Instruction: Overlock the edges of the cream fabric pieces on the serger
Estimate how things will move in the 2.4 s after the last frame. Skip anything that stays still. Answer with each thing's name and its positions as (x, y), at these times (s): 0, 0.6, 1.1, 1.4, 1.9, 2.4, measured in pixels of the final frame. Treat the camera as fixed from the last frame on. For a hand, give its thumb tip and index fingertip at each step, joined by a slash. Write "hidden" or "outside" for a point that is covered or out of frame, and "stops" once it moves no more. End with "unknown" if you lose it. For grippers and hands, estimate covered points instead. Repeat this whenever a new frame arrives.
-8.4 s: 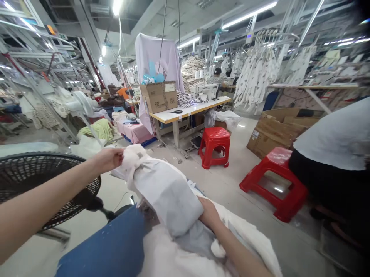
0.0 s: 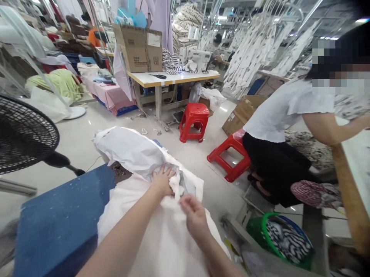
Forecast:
cream fabric tie strip: (176, 187) (176, 170) (179, 179) (171, 206) (178, 187) hidden
left hand: (176, 190)/(176, 172) (179, 183)/(176, 173) (176, 195)/(177, 172) (177, 187)/(176, 177) (182, 192)/(180, 183) unknown
right hand: (184, 196)/(182, 199) (178, 188)/(177, 185) (183, 198)/(184, 206) (178, 243)/(168, 249) (176, 228)/(170, 222) (177, 221)/(172, 221)

